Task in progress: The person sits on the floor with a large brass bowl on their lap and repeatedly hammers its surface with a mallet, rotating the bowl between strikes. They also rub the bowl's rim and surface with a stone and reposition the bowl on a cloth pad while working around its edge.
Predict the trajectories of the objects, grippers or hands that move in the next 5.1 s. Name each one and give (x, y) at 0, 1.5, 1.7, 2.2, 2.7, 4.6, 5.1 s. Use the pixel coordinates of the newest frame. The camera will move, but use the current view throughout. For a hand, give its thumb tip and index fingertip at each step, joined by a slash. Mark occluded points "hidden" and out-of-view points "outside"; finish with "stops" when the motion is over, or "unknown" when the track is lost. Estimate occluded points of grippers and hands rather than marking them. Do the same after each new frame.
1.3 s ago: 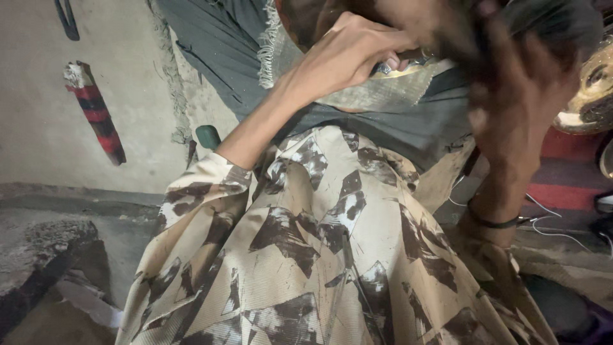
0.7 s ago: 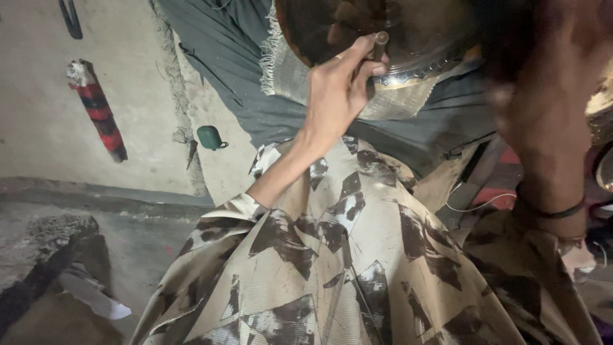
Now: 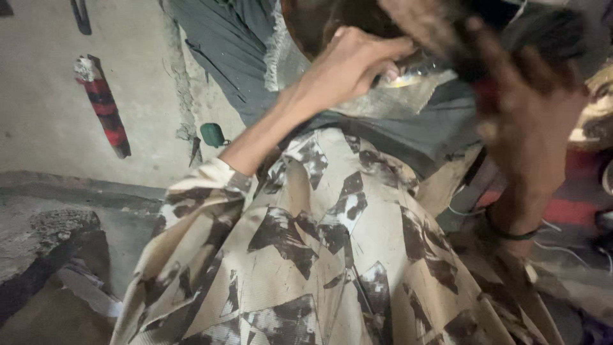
large brass bowl with scalloped rim: (369, 21) (369, 21) (369, 21) (369, 21) (369, 21) hidden (391, 40)
flat bar mallet with red and black handle: (450, 40) (468, 42) (446, 31) (415, 38) (429, 49) hidden (559, 51)
small metal punch: (406, 54) (408, 56) (394, 53) (367, 60) (363, 53) hidden (298, 62)
left hand: (394, 65)/(414, 43) (371, 67)/(404, 44) (371, 64)/(398, 40) (366, 65)/(371, 44) (359, 63)/(359, 47) unknown
right hand: (497, 90)/(510, 30) (484, 89)/(494, 11) (496, 88)/(479, 12) (499, 83)/(479, 14) (498, 94)/(489, 28) unknown

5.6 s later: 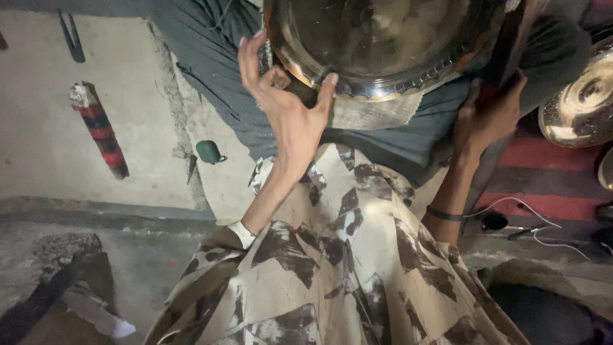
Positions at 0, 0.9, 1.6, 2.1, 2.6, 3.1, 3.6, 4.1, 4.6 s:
large brass bowl with scalloped rim: (383, 40) (382, 47) (387, 49) (391, 47) (387, 45) (371, 46) stops
flat bar mallet with red and black handle: (508, 48) (498, 56) (501, 48) (505, 44) (501, 42) (497, 38) (492, 50) (590, 82) (509, 48)
small metal punch: (299, 90) (312, 99) (315, 78) (321, 79) (316, 83) (188, 52) (399, 34) (390, 60) (402, 61)
left hand: (336, 77)/(271, 51) (346, 90)/(277, 52) (348, 77)/(284, 29) (351, 71)/(295, 32) (347, 77)/(291, 30) (263, 42)/(211, 31) (399, 67)/(406, 29) (382, 72)/(394, 44) (387, 73)/(400, 57)
right hand: (477, 75)/(528, 53) (475, 69)/(520, 49) (477, 60)/(540, 33) (482, 55)/(542, 31) (481, 59)/(541, 27) (478, 63)/(535, 26) (470, 58)/(532, 29) (569, 58)/outside (473, 91)/(488, 32)

